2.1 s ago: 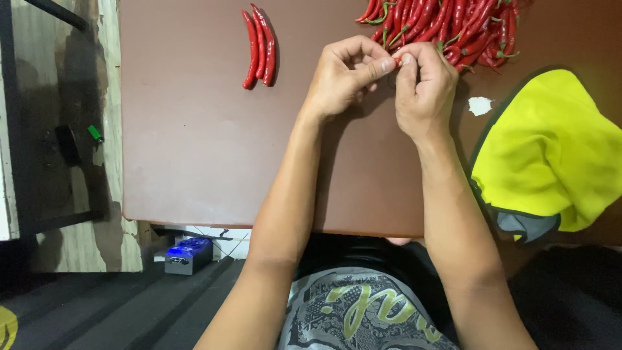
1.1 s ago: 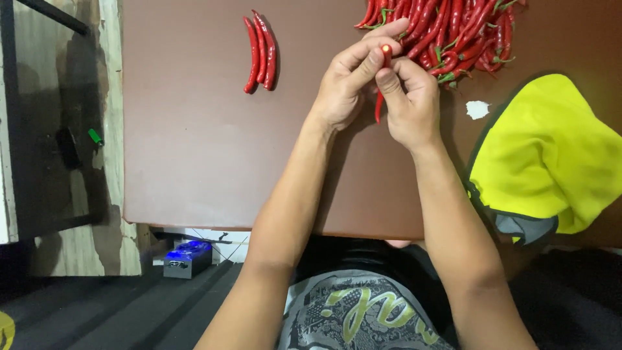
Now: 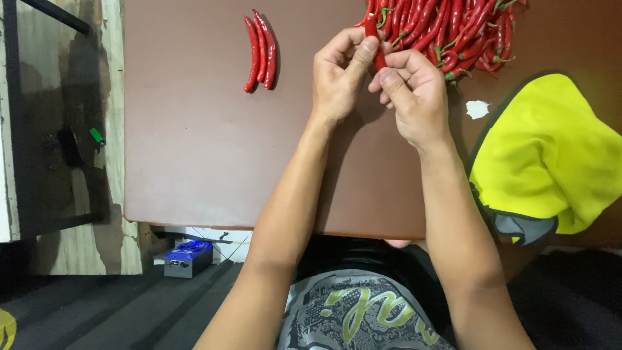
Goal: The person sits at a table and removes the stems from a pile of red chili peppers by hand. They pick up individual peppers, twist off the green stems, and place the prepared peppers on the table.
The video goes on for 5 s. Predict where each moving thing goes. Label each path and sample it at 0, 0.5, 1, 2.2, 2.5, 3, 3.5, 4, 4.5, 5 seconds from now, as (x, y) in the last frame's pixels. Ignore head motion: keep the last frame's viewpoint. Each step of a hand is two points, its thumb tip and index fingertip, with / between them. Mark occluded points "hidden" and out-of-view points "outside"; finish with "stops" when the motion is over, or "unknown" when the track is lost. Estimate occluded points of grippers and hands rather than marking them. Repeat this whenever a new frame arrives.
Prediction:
red chili pepper: (377, 53) (380, 54) (375, 59) (380, 61) (358, 51) (376, 52) (417, 60) (400, 56) (402, 79) (401, 71)
left hand: (374, 42)/(380, 38) (382, 49)/(374, 21) (372, 41)/(372, 38) (381, 70)/(383, 62) (349, 33)/(346, 39) (369, 39)/(369, 49) (388, 62)/(381, 70) (389, 70)/(384, 80) (398, 89)/(388, 96) (396, 84)/(389, 90)
right hand: (381, 70)/(382, 65) (385, 67)/(383, 63) (381, 72)/(380, 67) (389, 67)/(386, 85) (371, 85)/(367, 60) (373, 70)/(370, 76) (401, 56)/(403, 54) (395, 62)/(396, 56) (421, 52)/(421, 86) (418, 53)/(419, 47)

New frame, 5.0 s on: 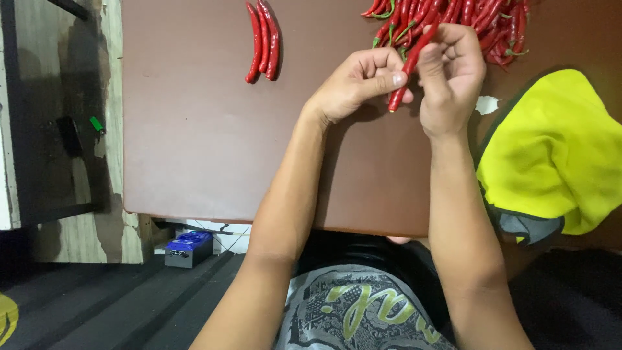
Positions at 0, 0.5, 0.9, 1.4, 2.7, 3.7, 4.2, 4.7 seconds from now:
red chili pepper: (410, 64) (413, 87) (396, 52) (381, 48) (389, 53) (351, 38) (378, 23) (398, 34)
left hand: (404, 78)/(396, 84) (406, 123)/(407, 120) (403, 62)/(406, 56) (378, 30)/(384, 38) (386, 41)/(391, 36) (355, 34)/(348, 32) (354, 39)/(346, 49) (381, 60)/(384, 54)
right hand: (428, 45)/(429, 39) (447, 44)/(409, 69) (414, 50)/(402, 49) (388, 64)/(390, 56) (395, 68)/(385, 40) (361, 53)/(364, 70) (455, 6)/(426, 4) (421, 22)/(390, 38)

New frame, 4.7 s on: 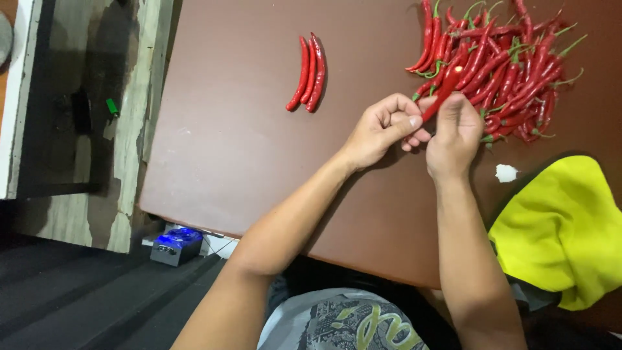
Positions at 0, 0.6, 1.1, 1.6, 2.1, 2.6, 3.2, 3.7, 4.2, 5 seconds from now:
red chili pepper: (438, 100) (437, 117) (424, 123) (412, 119) (424, 119) (422, 116) (417, 117) (409, 111) (413, 118) (408, 127)
left hand: (418, 120)/(420, 114) (417, 135)/(423, 128) (424, 110)/(427, 93) (421, 85)/(434, 94) (436, 94)/(445, 93) (438, 88)/(445, 89) (429, 91)/(435, 94) (422, 83)/(431, 78) (422, 84)/(430, 81) (415, 93)/(415, 95)
right hand: (463, 97)/(428, 99) (476, 99)/(432, 109) (426, 103)/(418, 116) (416, 112)/(402, 107) (432, 103)/(413, 116) (425, 100)/(406, 107) (431, 99)/(405, 111) (407, 112)/(398, 105) (421, 99)/(407, 110) (419, 104)/(410, 128)

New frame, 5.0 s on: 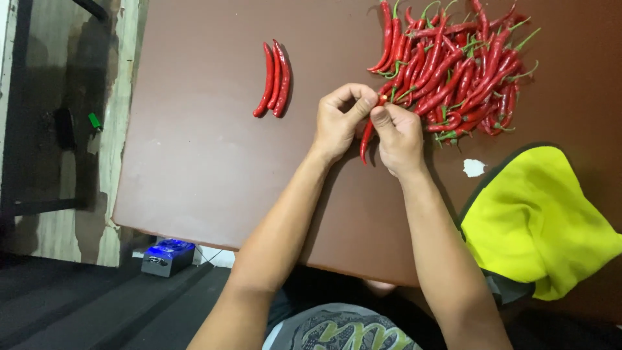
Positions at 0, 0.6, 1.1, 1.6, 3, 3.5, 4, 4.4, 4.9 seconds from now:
red chili pepper: (369, 128) (369, 129) (366, 98) (406, 88) (395, 131) (403, 120) (386, 128) (387, 138) (382, 103)
left hand: (372, 95)/(374, 96) (380, 100)/(388, 93) (360, 77)/(369, 75) (375, 89)/(366, 92) (391, 149)/(394, 161) (398, 129)/(405, 129) (387, 120)/(398, 132) (384, 136)/(395, 150) (379, 105)/(390, 102)
right hand: (376, 106)/(372, 129) (374, 105)/(367, 107) (366, 114)/(364, 102) (425, 99)/(443, 84) (421, 100)/(406, 109) (425, 93)/(411, 112) (407, 103)/(417, 99) (470, 98)/(430, 109) (376, 120)/(385, 122)

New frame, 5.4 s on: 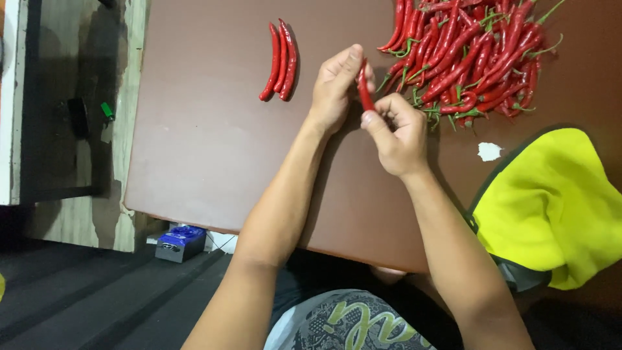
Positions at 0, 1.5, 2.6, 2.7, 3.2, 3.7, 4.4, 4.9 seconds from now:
red chili pepper: (364, 92) (378, 109) (376, 99) (365, 91) (422, 77) (417, 98) (409, 109) (410, 97)
left hand: (356, 49)/(367, 78) (377, 66)/(384, 80) (380, 67)/(379, 71) (362, 51)/(363, 59) (391, 91)/(381, 90) (395, 121)/(398, 111) (393, 135)/(403, 117) (398, 120)/(403, 116)
right hand: (367, 115)/(374, 124) (380, 95)/(374, 111) (374, 110)/(363, 99) (366, 126)/(357, 91) (403, 88)/(410, 80) (457, 75)/(413, 88) (443, 76)/(423, 92) (404, 92)/(413, 86)

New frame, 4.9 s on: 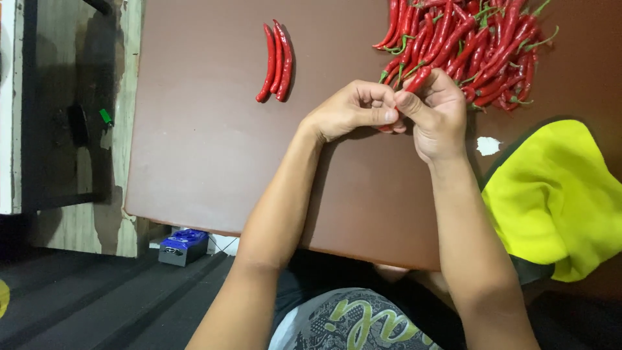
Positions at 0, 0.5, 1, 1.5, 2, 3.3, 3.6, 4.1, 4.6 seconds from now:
red chili pepper: (408, 93) (404, 103) (406, 101) (391, 65) (367, 76) (380, 83) (385, 88) (349, 62) (385, 94)
left hand: (397, 117)/(401, 113) (399, 125)/(400, 128) (404, 119)/(406, 125) (394, 82)/(401, 78) (362, 57)/(362, 69) (380, 66)/(388, 60) (387, 77)/(396, 72) (338, 41)/(346, 36) (389, 76)/(395, 84)
right hand: (402, 89)/(411, 82) (434, 81)/(410, 92) (428, 81)/(415, 86) (390, 94)/(400, 84) (368, 100)/(365, 105) (384, 94)/(376, 105) (390, 88)/(372, 107) (366, 105)/(352, 105) (396, 88)/(372, 112)

